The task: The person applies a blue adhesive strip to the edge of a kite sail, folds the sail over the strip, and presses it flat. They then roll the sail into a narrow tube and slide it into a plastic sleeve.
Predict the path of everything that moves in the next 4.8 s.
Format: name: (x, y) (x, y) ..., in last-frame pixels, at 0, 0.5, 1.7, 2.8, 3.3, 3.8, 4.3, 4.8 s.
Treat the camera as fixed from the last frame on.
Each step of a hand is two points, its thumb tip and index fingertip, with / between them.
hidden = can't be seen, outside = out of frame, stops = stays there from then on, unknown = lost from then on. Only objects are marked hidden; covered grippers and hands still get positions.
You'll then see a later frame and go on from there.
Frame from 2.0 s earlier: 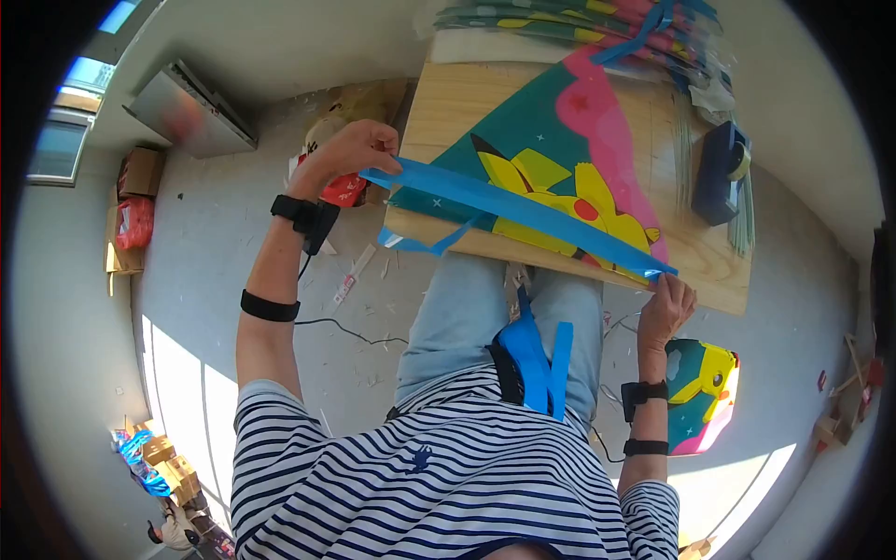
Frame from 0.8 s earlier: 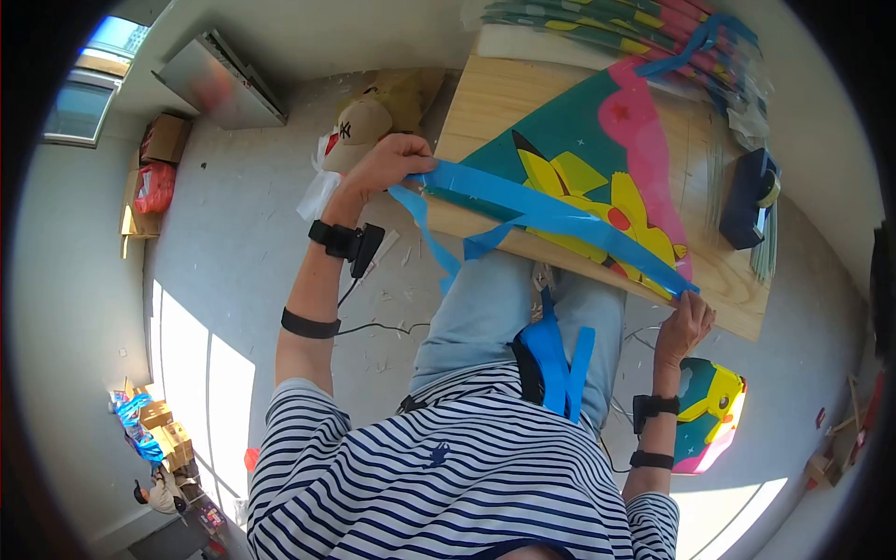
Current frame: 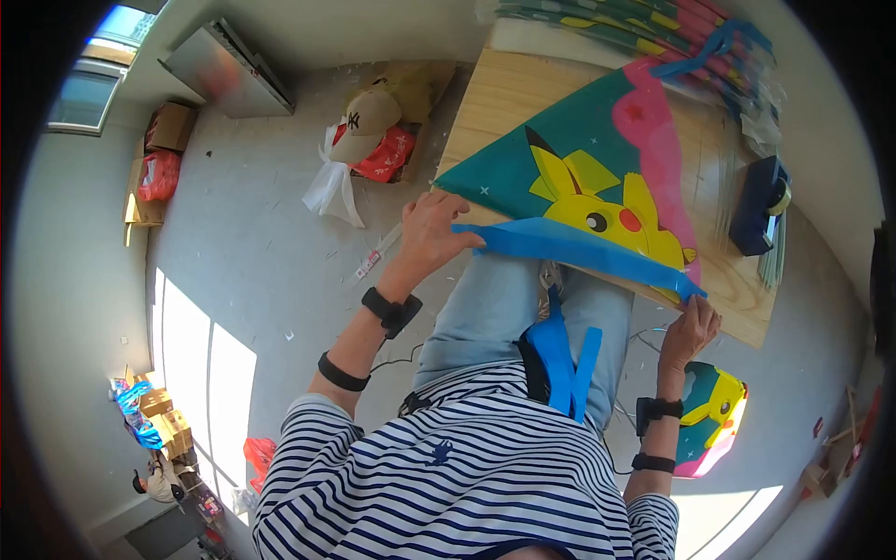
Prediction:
long blue plastic strip: (571, 245) (587, 255) (598, 249) (554, 199) (556, 217) (558, 221) stops
left hand: (475, 242)/(463, 211) (534, 268)/(538, 255) (557, 233)/(549, 222) (439, 146)/(425, 144) (435, 171)/(421, 166) (441, 176)/(435, 167) (432, 167)/(430, 162) (432, 167)/(427, 153)

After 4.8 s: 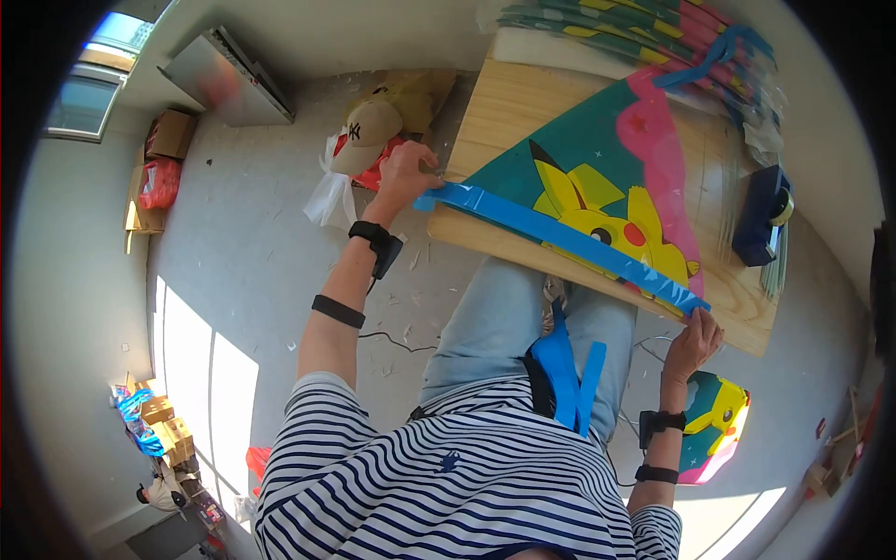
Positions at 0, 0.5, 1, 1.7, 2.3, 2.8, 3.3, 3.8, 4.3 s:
long blue plastic strip: (564, 238) (572, 240) (585, 247) (595, 251) (600, 248) (594, 236) (572, 228) (556, 224) (555, 222)
left hand: (435, 181)/(430, 167) (506, 218)/(516, 206) (509, 229)/(516, 221) (512, 229)/(519, 222) (522, 231)/(527, 223) (528, 227)/(532, 220) (525, 228)/(530, 219) (414, 200)/(442, 229) (435, 170)/(444, 186)
right hand: (693, 319)/(696, 307) (694, 318)/(697, 307) (695, 320)/(698, 310) (710, 313)/(714, 314) (715, 296)/(716, 300) (702, 283)/(715, 278) (549, 267)/(570, 228) stops

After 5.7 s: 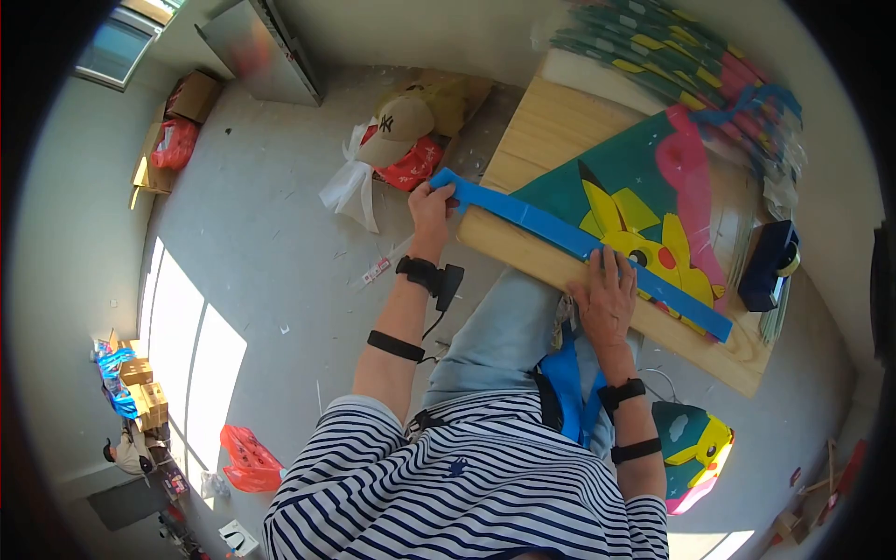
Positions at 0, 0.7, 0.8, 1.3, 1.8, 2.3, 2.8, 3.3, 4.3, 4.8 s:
long blue plastic strip: (577, 242) (587, 247) (591, 247) (618, 264) (627, 269) (626, 269) (623, 268) (613, 263) (594, 252) (544, 232)
left hand: (453, 182)/(449, 183) (535, 249)/(538, 236) (556, 262)/(566, 247) (572, 268)/(583, 252) (576, 264)/(586, 253) (576, 263)/(586, 249) (571, 261)/(586, 248) (582, 279)/(599, 254) (581, 284)/(591, 256) (594, 269)/(592, 240)
right hand: (574, 285)/(597, 252) (573, 285)/(597, 253) (573, 284)/(597, 253) (575, 286)/(600, 255) (663, 286)/(683, 277) (731, 327)/(728, 331) (721, 328)/(723, 333) (721, 329)/(726, 332) (607, 228)/(617, 197) (499, 217)/(508, 184)

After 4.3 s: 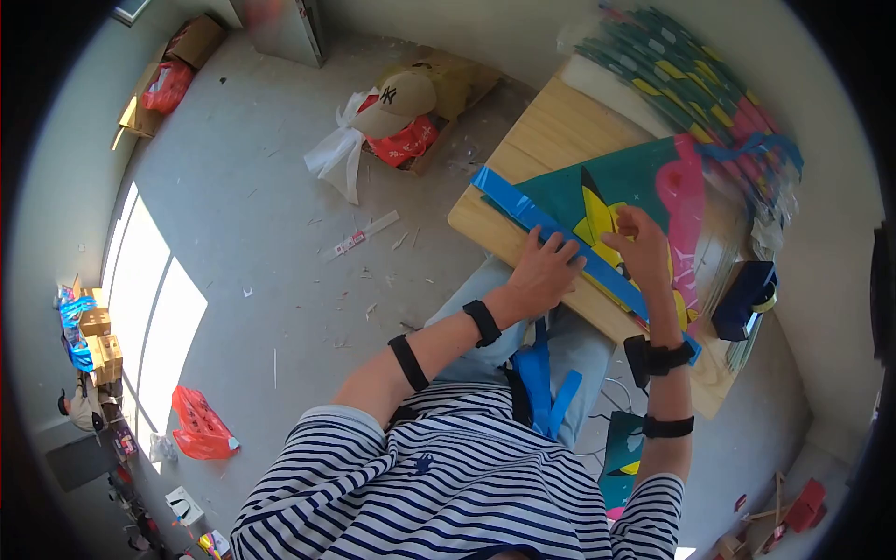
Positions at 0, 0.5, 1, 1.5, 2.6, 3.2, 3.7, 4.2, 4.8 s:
long blue plastic strip: (584, 258) (539, 230) (543, 222) (574, 237) (643, 293) (628, 280) (620, 271) (620, 269) (618, 283)
left hand: (566, 287)/(581, 261) (583, 274)/(586, 246) (560, 258)/(585, 238) (568, 289)/(582, 264) stops
right hand: (603, 236)/(617, 210) (495, 208)/(509, 176) (488, 192)/(491, 179) (584, 201)/(560, 163) (724, 358)/(726, 346) (654, 301)/(666, 282) (638, 276)/(646, 270) (648, 281)/(654, 270) (638, 310)/(648, 300)

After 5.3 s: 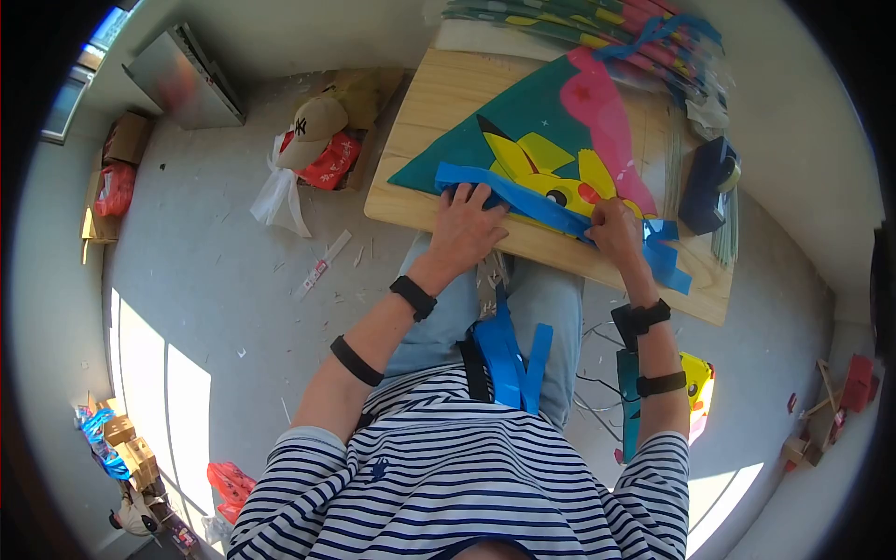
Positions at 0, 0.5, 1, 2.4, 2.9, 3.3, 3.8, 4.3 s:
long blue plastic strip: (552, 213) (557, 208) (564, 213) (582, 222) (581, 219) (577, 219) (582, 221) (584, 224)
right hand: (591, 234)/(598, 224) (612, 224)/(606, 204) (639, 241)/(631, 224) (676, 265)/(679, 249) (677, 261)/(679, 249) (681, 264)/(681, 250) (667, 256)/(669, 240) (523, 245)/(543, 205)

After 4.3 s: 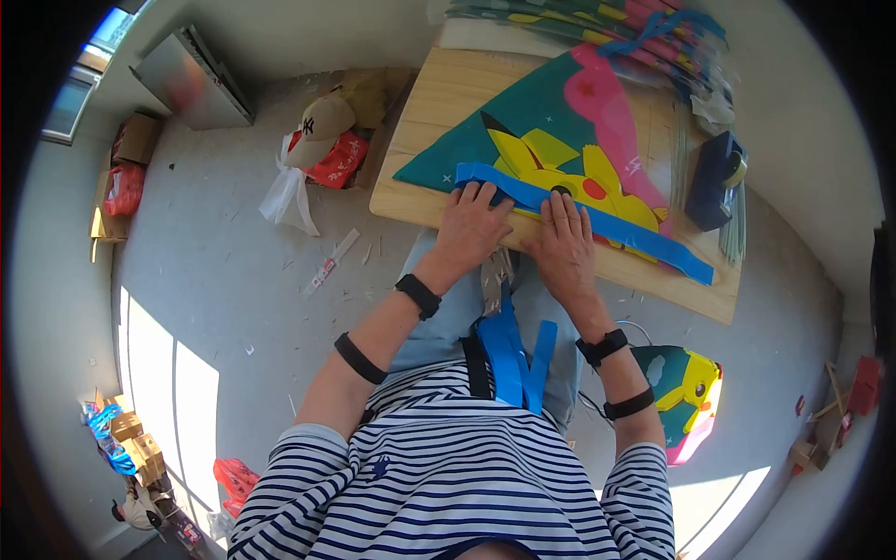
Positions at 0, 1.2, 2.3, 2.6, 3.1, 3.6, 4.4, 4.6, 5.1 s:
left hand: (505, 229)/(512, 200) (486, 224)/(494, 203) (459, 178)/(462, 159) (460, 185)/(466, 179) (462, 190)/(466, 191) (471, 189)/(467, 190) (460, 189)/(460, 182) stops

